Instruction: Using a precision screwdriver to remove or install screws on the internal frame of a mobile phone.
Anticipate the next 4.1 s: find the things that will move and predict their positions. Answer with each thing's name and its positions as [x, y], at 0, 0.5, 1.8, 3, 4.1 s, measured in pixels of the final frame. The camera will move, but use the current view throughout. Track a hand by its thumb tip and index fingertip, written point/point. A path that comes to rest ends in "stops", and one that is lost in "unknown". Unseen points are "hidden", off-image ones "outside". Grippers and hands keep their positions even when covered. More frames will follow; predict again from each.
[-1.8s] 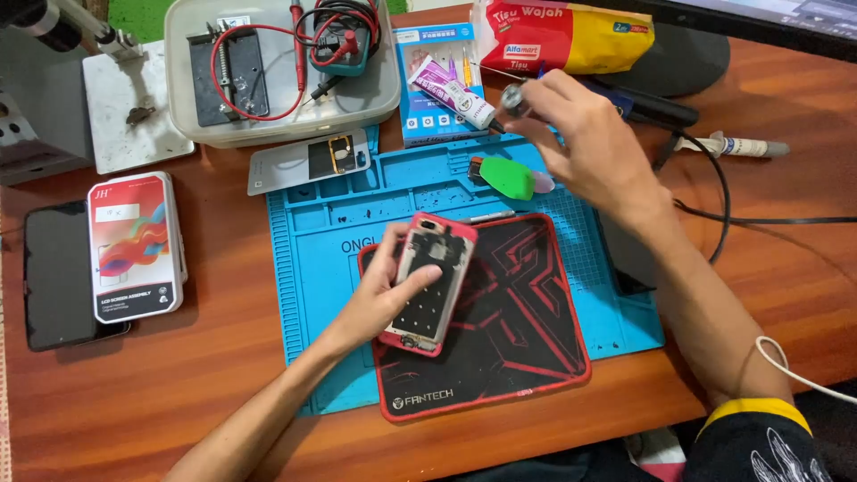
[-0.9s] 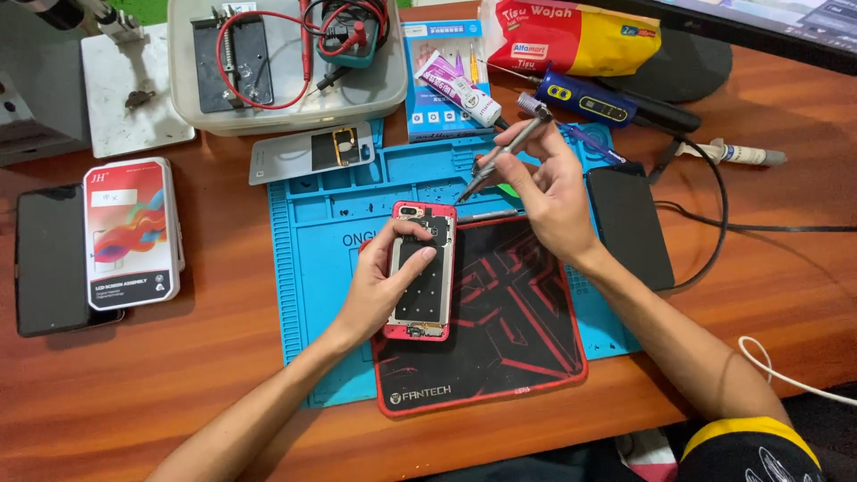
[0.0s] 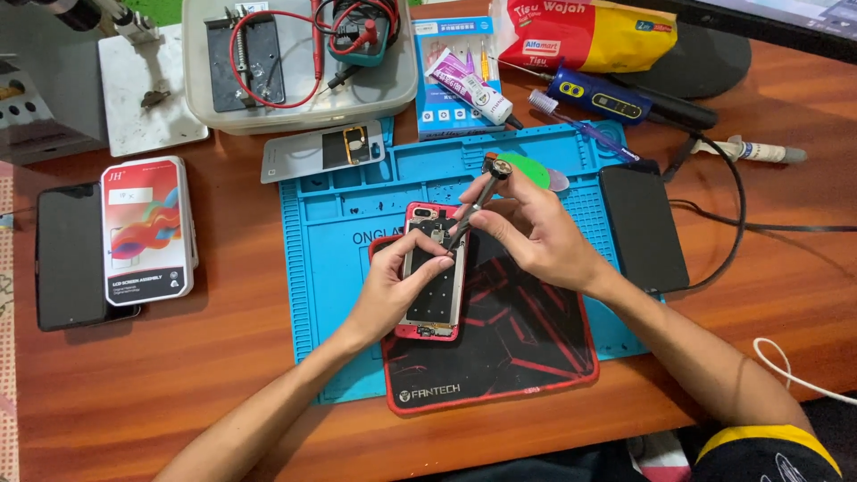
gray precision screwdriver: [474, 209] [473, 215] [476, 232] [496, 162] [482, 202]
left hand: [451, 259]/[453, 256] [450, 263]/[437, 200] [444, 261]/[423, 198] [447, 250]/[450, 241] [441, 250]/[448, 243]
right hand: [472, 212]/[464, 193] [465, 234]/[496, 184] [462, 239]/[484, 228] [503, 155]/[520, 132] [494, 195]/[522, 158]

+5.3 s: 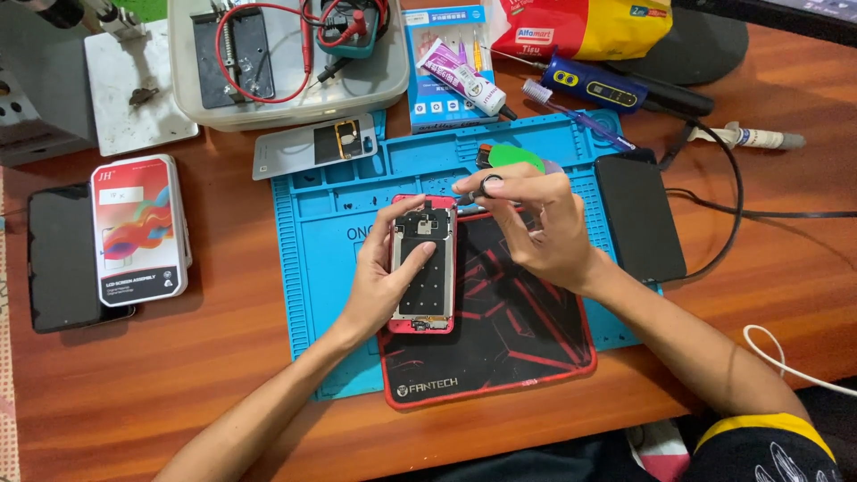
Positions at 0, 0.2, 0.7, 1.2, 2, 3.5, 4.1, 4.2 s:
gray precision screwdriver: [475, 194] [478, 191] [474, 187] [496, 145] [476, 186] [432, 225] [436, 227] [432, 221]
left hand: [429, 241]/[422, 189] [428, 242]/[417, 190] [430, 246]/[411, 195] [435, 247]/[440, 236] [440, 250]/[446, 235] [432, 255]/[411, 178] stops
right hand: [473, 199]/[489, 182] [468, 202]/[488, 179] [469, 190]/[485, 171] [503, 145]/[522, 116] [489, 166]/[515, 122] [427, 234]/[439, 221] [422, 231]/[447, 221] [421, 223]/[429, 212]

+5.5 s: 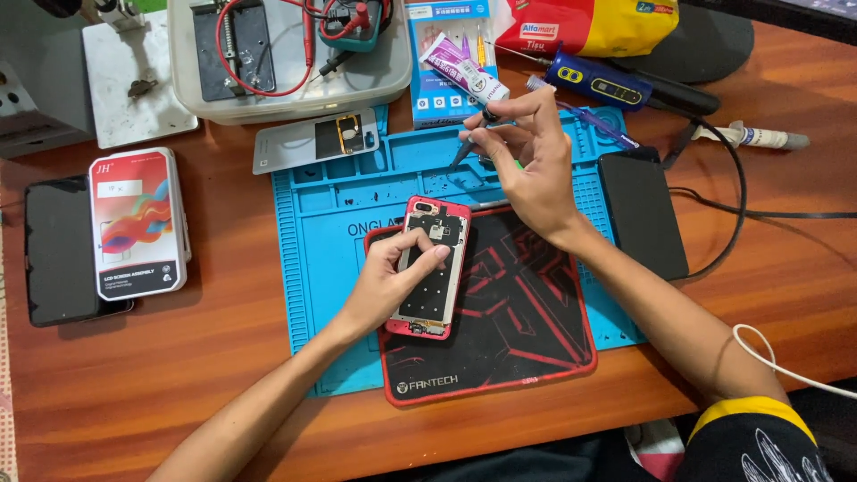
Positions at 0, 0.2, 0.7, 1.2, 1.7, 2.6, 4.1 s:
gray precision screwdriver: [470, 142] [474, 138] [473, 165] [467, 178] [461, 191] stops
left hand: [441, 253]/[436, 262] [440, 252]/[433, 266] [437, 250]/[436, 226] [434, 248]/[435, 240] [435, 247]/[433, 244] [452, 260]/[455, 251] [451, 260]/[454, 249]
right hand: [476, 134]/[494, 115] [481, 128]/[500, 110] [483, 145]/[503, 116] [475, 159]/[497, 128] [473, 176]/[488, 149] [463, 196]/[477, 181] [459, 192]/[475, 155]

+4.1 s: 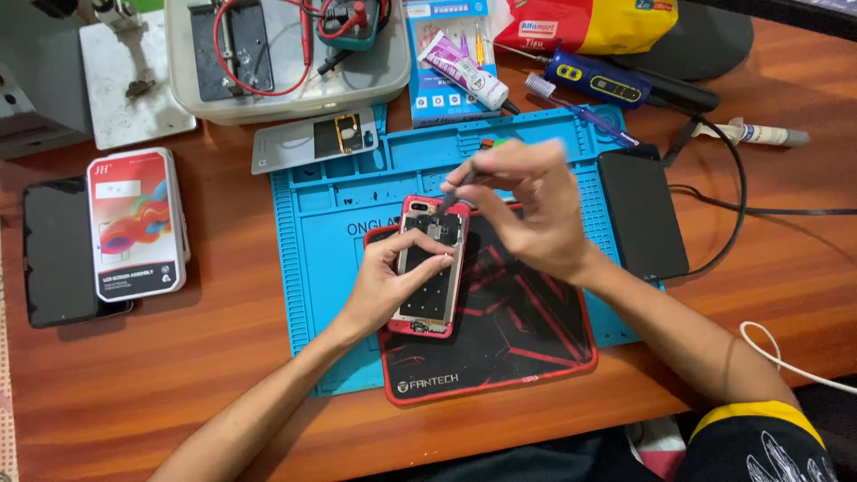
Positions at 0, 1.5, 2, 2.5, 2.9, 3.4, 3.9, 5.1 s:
gray precision screwdriver: [459, 187] [463, 190] [463, 198] [467, 192] [465, 167] [474, 150] [477, 149] [453, 196]
left hand: [450, 258]/[454, 247] [442, 258]/[418, 174] [444, 261]/[414, 172] [442, 260]/[413, 175] [437, 253]/[407, 179] [455, 256]/[457, 263] [452, 258]/[446, 276] [436, 249]/[432, 246]
right hand: [458, 190]/[474, 153] [459, 200]/[476, 177] [449, 211]/[480, 192] [447, 203]/[475, 186] [471, 164]/[483, 135] [477, 138]/[493, 111] [484, 137]/[507, 112] [459, 190]/[471, 152]

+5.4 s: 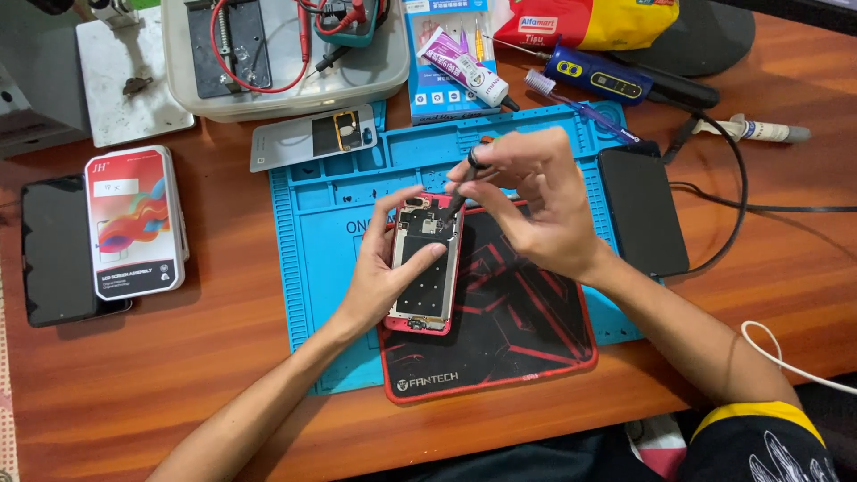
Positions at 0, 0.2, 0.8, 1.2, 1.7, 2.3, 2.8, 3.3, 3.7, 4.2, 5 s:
red phone with back cover removed: [424, 264] [420, 259] [418, 259] [418, 260] [417, 259] [419, 259] [418, 255] [500, 319] [470, 332] [415, 282] [417, 276]
gray precision screwdriver: [462, 190] [461, 190] [457, 196] [462, 197] [463, 210] [450, 203] [450, 199] [514, 121] [480, 135] [478, 135] [466, 178]
left hand: [439, 249]/[419, 192] [422, 236]/[404, 184] [419, 234]/[394, 176] [421, 236]/[389, 177] [417, 237]/[383, 178] [419, 237]/[398, 204] [416, 234]/[398, 207] [480, 329]/[501, 249] [463, 290]/[457, 270] [420, 235]/[405, 197] [430, 242]/[429, 233]
right hand: [468, 191]/[485, 156] [464, 212]/[471, 184] [448, 214]/[461, 186] [454, 211]/[469, 192] [452, 218]/[469, 201] [445, 215]/[446, 197] [459, 211]/[451, 191] [520, 112]/[563, 71] [485, 130]/[509, 104] [486, 129]/[508, 103] [473, 163]/[501, 125]

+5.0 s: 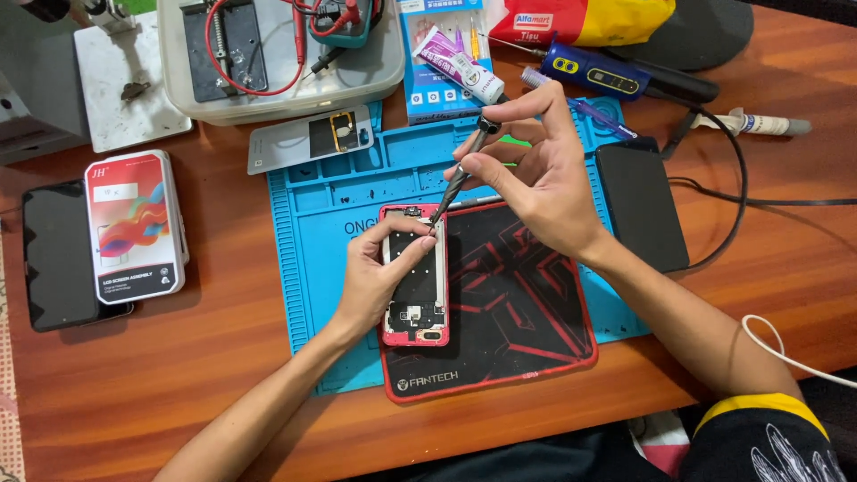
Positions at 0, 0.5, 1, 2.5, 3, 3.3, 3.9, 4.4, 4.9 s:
gray precision screwdriver: [459, 177] [459, 183] [464, 197] [452, 204] [453, 200] [449, 202] [464, 164] [452, 161] [459, 154]
left hand: [427, 241]/[426, 233] [417, 233]/[414, 231] [425, 238]/[397, 223] [414, 228]/[402, 222] [414, 225]/[401, 219] [416, 224]/[403, 220] [412, 230]/[403, 220] [430, 239]/[432, 217] [435, 238]/[441, 239]
right hand: [467, 162]/[493, 123] [465, 175]/[507, 139] [471, 206]/[473, 182] [441, 220]/[453, 192] [446, 213]/[454, 193] [437, 217]/[441, 191] [467, 166]/[468, 139] [461, 155]/[464, 139] [468, 147]/[477, 126]

